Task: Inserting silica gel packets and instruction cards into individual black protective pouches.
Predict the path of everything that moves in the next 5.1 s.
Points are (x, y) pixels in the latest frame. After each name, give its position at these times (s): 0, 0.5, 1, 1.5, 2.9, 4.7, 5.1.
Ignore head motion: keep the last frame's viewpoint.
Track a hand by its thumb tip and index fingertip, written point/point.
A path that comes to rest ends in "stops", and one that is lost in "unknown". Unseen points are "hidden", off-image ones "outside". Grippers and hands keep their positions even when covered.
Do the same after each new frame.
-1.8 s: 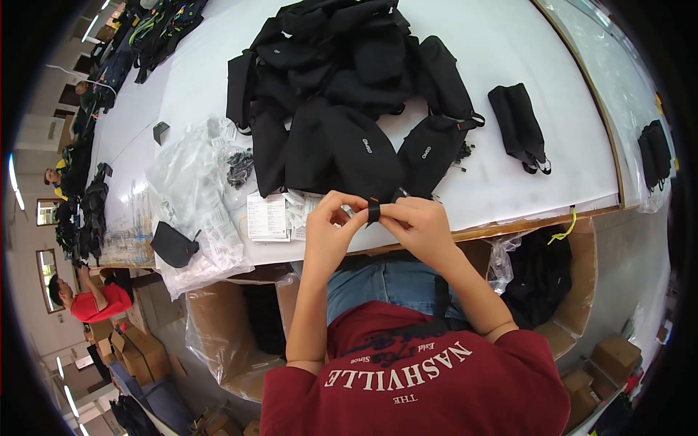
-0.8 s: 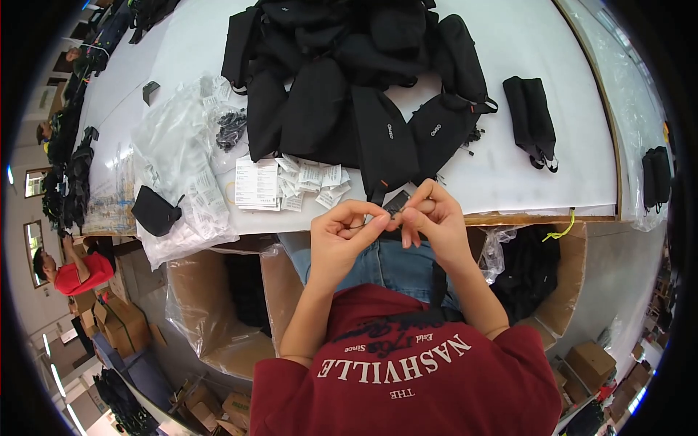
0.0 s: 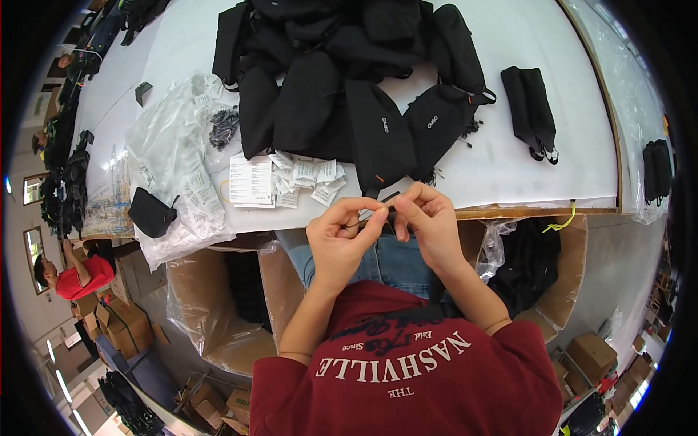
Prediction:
black zippered OSMO pouch: (380, 132) (381, 136) (386, 134) (368, 190) (332, 254) (362, 242) (359, 235)
black and white hang tag on a string: (390, 198) (397, 246) (421, 217) hidden (449, 201) hidden hidden
left hand: (381, 212)/(375, 205) (380, 227)/(377, 221) (385, 216)/(388, 202) (360, 205)/(371, 189) (322, 259)/(315, 252) (356, 249)/(355, 238) (281, 157)/(271, 164)
right hand: (398, 199)/(398, 207) (379, 224)/(385, 225) (408, 158)/(412, 144) (404, 202)/(401, 188) (439, 212)/(428, 172) (382, 250)/(391, 236) (389, 252)/(399, 237)

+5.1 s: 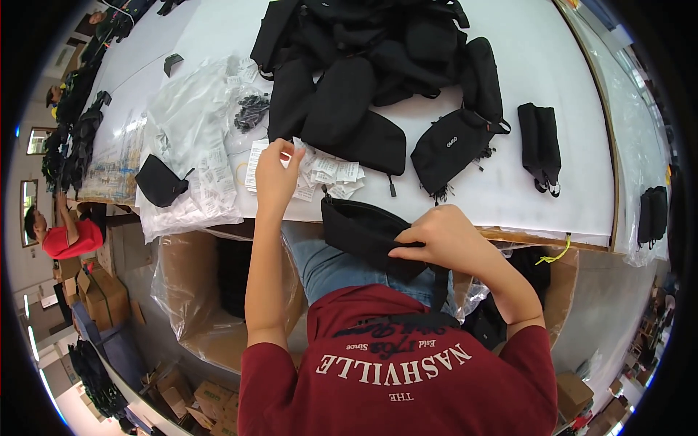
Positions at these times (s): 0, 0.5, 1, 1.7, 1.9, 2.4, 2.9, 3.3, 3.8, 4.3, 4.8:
black zippered OSMO pouch: (371, 235) (361, 196) (332, 180) (402, 205) (388, 184) (353, 164) (403, 187) (398, 216) (586, 135) (565, 147) (565, 148)
black and white hang tag on a string: hidden hidden hidden (468, 171) (454, 201) (431, 240) hidden hidden hidden hidden hidden
white silica gel packet: (287, 156) (379, 201) hidden hidden hidden hidden hidden hidden hidden hidden hidden
left hand: (305, 149)/(294, 155) (324, 183)/(302, 152) (337, 191)/(336, 170) (407, 220)/(406, 198) (390, 195)/(395, 179) (339, 161)/(356, 152) (342, 192)/(324, 164) (344, 226)/(346, 195) (242, 173)/(225, 159) (256, 170)/(238, 160) (248, 167)/(237, 162)
right hand: (397, 255)/(408, 243) (395, 225)/(405, 214) (414, 194)/(408, 203) (436, 163)/(446, 153) (423, 195)/(431, 184) (397, 244)/(401, 221) (425, 229)/(418, 186) (452, 232)/(448, 207) (578, 171)/(589, 156) (564, 178)/(565, 161) (488, 180)/(494, 179)

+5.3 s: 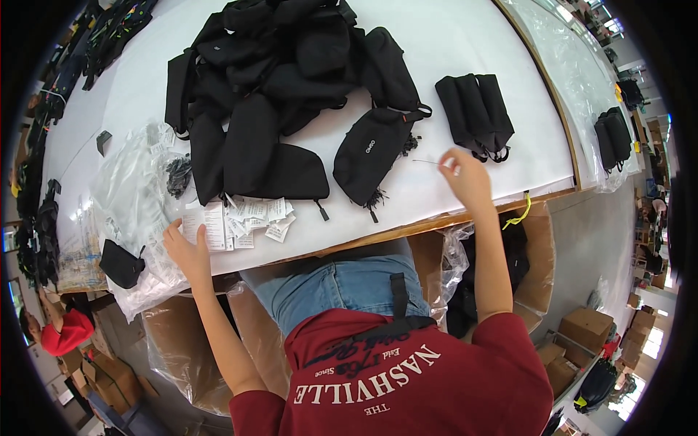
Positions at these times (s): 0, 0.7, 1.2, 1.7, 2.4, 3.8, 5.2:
black zippered OSMO pouch: (369, 153) (369, 153) (369, 153) (369, 153) (369, 153) (375, 149) (297, 182)
black and white hang tag cards: (195, 226) (302, 255) (310, 256) (298, 265) (309, 282) (405, 209) (390, 211)
thin black tag string: (429, 161) (356, 218) (327, 240) (314, 253) (311, 259) (417, 199) (400, 201)
left hand: (199, 225)/(179, 220) (325, 260)/(281, 227) (318, 256)/(310, 246) (309, 264)/(303, 253) (309, 258)/(310, 256) (359, 163)/(342, 140) (330, 231)/(349, 214)
right hand: (445, 170)/(451, 164) (361, 223)/(364, 219) (332, 247)/(335, 241) (322, 252)/(325, 242) (319, 266)/(319, 257) (417, 209)/(418, 213) (401, 210)/(405, 214)

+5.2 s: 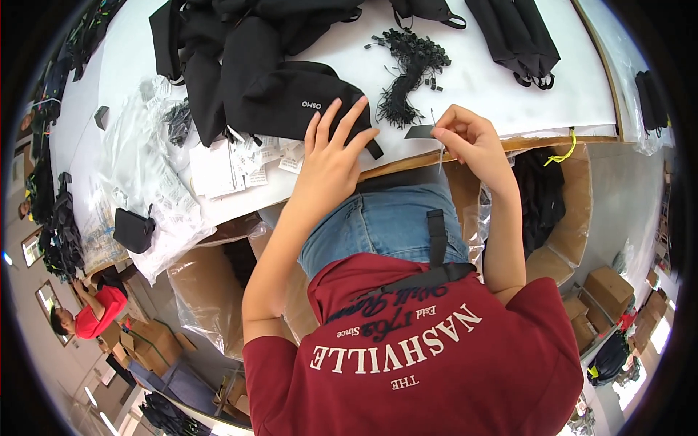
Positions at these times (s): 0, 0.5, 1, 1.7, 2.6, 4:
black zippered OSMO pouch: (305, 104) (304, 114) (296, 118) (295, 122) (305, 130) (306, 141)
black and white hang tag cards: (422, 133) (396, 145) (380, 148) (370, 164) (382, 189) (373, 209)
thin black tag string: (433, 121) (382, 156) (364, 177) (364, 180) (368, 196) (352, 204)
left hand: (353, 158)/(373, 137) (353, 171)/(346, 168) (350, 183)/(347, 175) (356, 187)/(353, 180) (370, 206)/(363, 199) (353, 205)/(348, 203)
right hand: (435, 131)/(440, 136) (399, 157)/(404, 154) (370, 184)/(369, 176) (375, 169)/(379, 165) (374, 195)/(383, 193) (356, 192)/(367, 194)

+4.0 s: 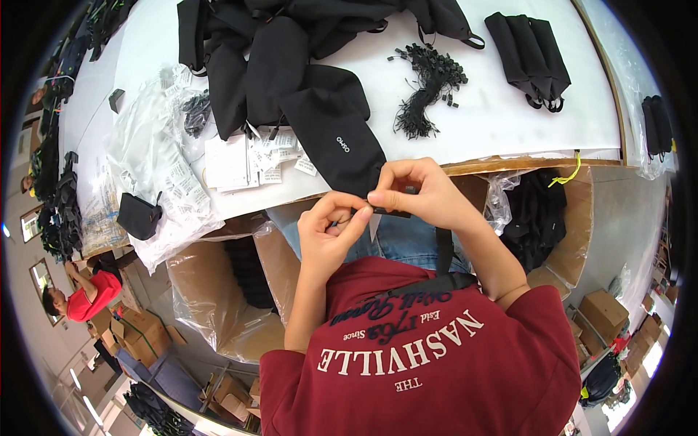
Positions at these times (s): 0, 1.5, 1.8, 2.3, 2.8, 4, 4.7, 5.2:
black zippered OSMO pouch: (336, 142) (353, 181) (350, 175) (347, 157) (336, 178) (361, 177) (368, 208) (356, 172)
black and white hang tag cards: (387, 216) hidden (429, 203) (416, 200) (490, 187) (445, 100) hidden hidden
thin black tag string: (368, 209) hidden hidden (427, 173) (447, 190) hidden hidden hidden
left hand: (368, 210)/(363, 208) (358, 219)/(366, 204) (355, 204)/(363, 183) (358, 179)/(368, 145) (304, 192)/(306, 170) (353, 212)/(345, 198) (339, 187)/(337, 182) (288, 137)/(286, 129)
right hand: (373, 197)/(383, 201) (377, 156)/(375, 150) (369, 166)/(361, 141) (441, 201)/(440, 189) (489, 208)/(474, 195) (445, 107)/(459, 133) (389, 226)/(397, 206) (397, 198)/(402, 186)

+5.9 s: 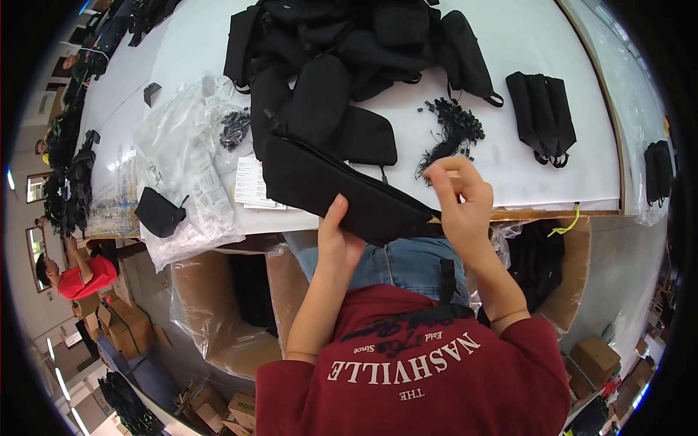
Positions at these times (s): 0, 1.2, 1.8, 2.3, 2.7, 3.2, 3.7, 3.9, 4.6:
black zippered OSMO pouch: (344, 191) (336, 186) (348, 194) (344, 195) (351, 173) (381, 235) (409, 232) (537, 101) (568, 119)
black and white hang tag cards: hidden (413, 243) (412, 237) (399, 243) hidden hidden hidden hidden hidden
left hand: (343, 201)/(348, 178) (323, 182)/(340, 172) (348, 197)/(358, 180) (338, 191)/(356, 179) (337, 184)/(352, 171) (331, 240)/(317, 203) (325, 245)/(325, 223) (261, 213)/(256, 205) (253, 196)/(228, 189)
right hand: (423, 176)/(423, 180) (395, 260)/(395, 250) (395, 241)/(398, 233) (389, 258)/(391, 250) (395, 240)/(368, 214) (438, 228)/(426, 202) (478, 232)/(463, 210) (564, 149)/(571, 130) (571, 154)/(576, 133)

